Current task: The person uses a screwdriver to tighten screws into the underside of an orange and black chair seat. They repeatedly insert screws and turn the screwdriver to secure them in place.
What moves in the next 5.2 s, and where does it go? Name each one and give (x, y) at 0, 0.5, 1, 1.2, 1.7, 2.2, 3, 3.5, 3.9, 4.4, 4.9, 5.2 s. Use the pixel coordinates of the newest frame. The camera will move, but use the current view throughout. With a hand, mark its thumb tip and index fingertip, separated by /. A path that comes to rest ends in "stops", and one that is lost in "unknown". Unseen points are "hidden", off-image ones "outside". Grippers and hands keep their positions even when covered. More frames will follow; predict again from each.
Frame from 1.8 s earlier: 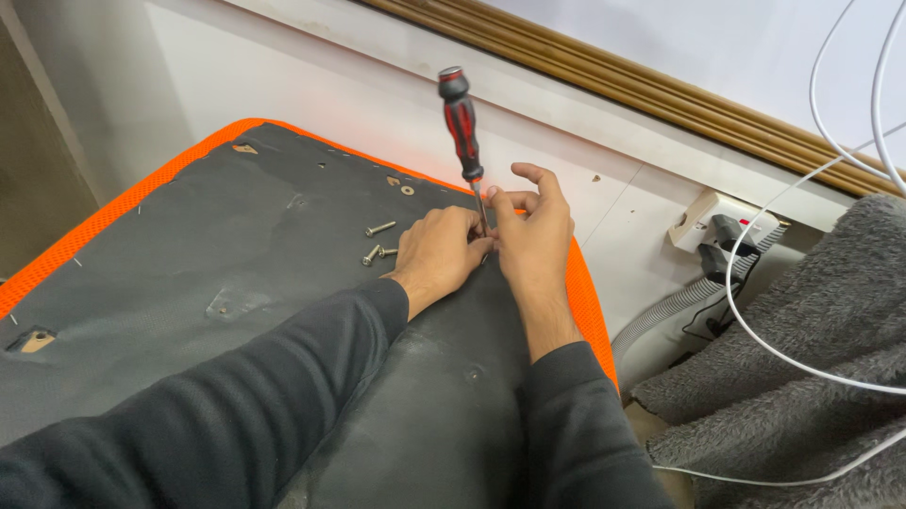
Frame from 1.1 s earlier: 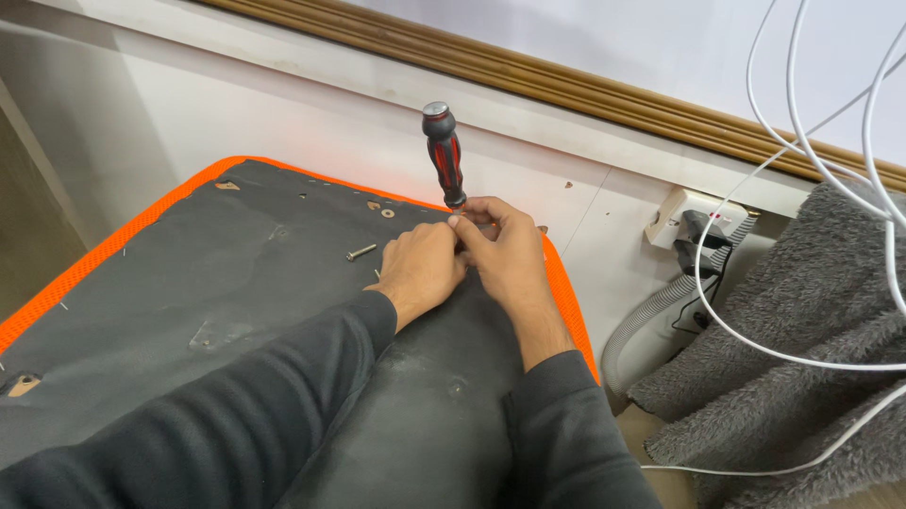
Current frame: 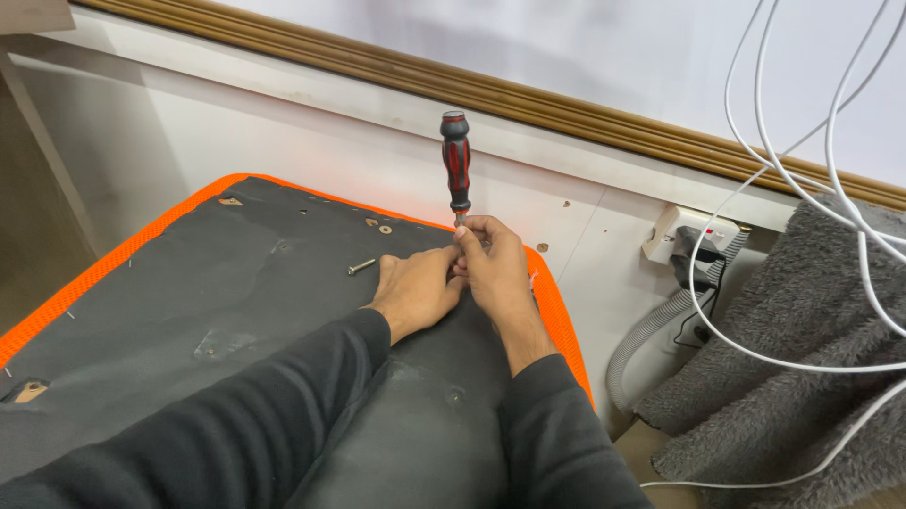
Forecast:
red and black screwdriver: (457, 181) (482, 170) (473, 173) (468, 174) (478, 183) (466, 180) (470, 179) (480, 184) (477, 180) (481, 181) (483, 186) (500, 195)
left hand: (462, 282)/(460, 277) (445, 275)/(436, 267) (446, 276)/(434, 269) (446, 272)/(433, 266) (444, 267)/(435, 268) stops
right hand: (458, 231)/(458, 228) (456, 212)/(457, 217) (450, 217)/(449, 220) (447, 219)/(450, 220) (444, 226)/(454, 223) (443, 229)/(450, 224) (444, 233)/(451, 229) (445, 232)/(456, 230) (448, 231)/(451, 225) (449, 232)/(453, 222) (441, 235)/(451, 228) (455, 237)/(462, 218)

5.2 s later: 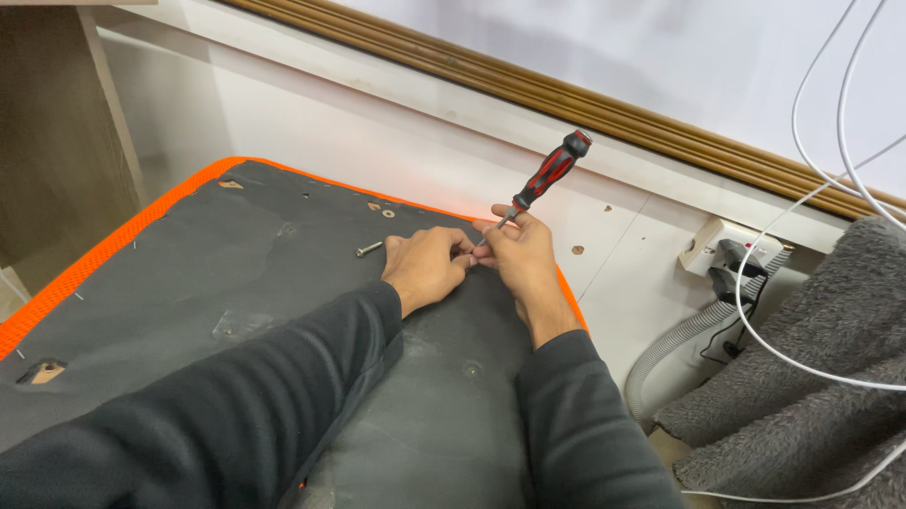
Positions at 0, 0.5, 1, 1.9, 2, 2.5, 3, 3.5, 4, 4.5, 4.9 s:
red and black screwdriver: (535, 187) (532, 183) (518, 178) (546, 190) (543, 188) (545, 187) (541, 183) (524, 176) (526, 178) (520, 176) (520, 173)
right hand: (487, 227)/(494, 208) (487, 228)/(490, 215) (479, 229)/(480, 222) (492, 226)/(490, 223) (491, 225)/(493, 221) (491, 226)/(522, 199) (509, 194)/(507, 198) (493, 210)/(487, 207) (500, 187)/(517, 174) (496, 191)/(523, 171) (505, 193)/(529, 171)

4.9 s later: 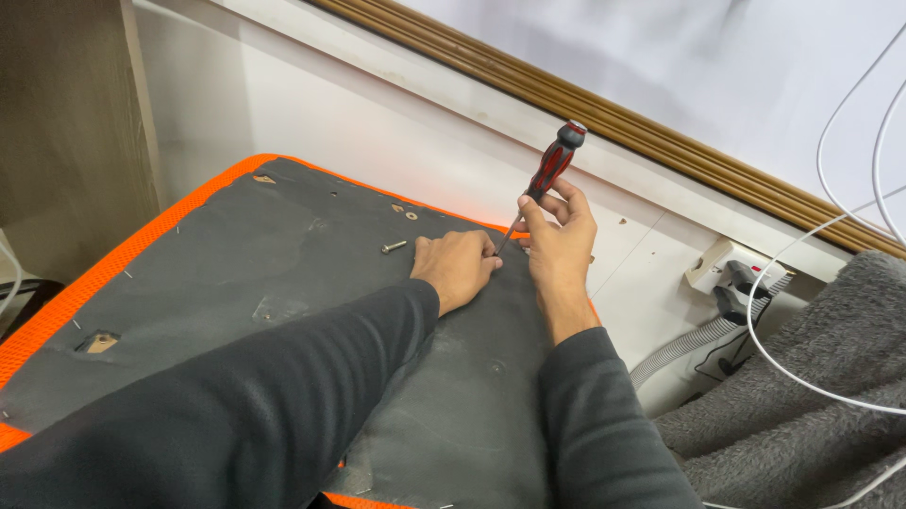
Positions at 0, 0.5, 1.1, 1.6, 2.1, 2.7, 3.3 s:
right hand: (525, 201)/(549, 181) (523, 201)/(551, 181) (527, 201)/(553, 180) (527, 199)/(556, 177) (532, 200)/(552, 179) (531, 202)/(568, 175) (530, 199)/(558, 181)

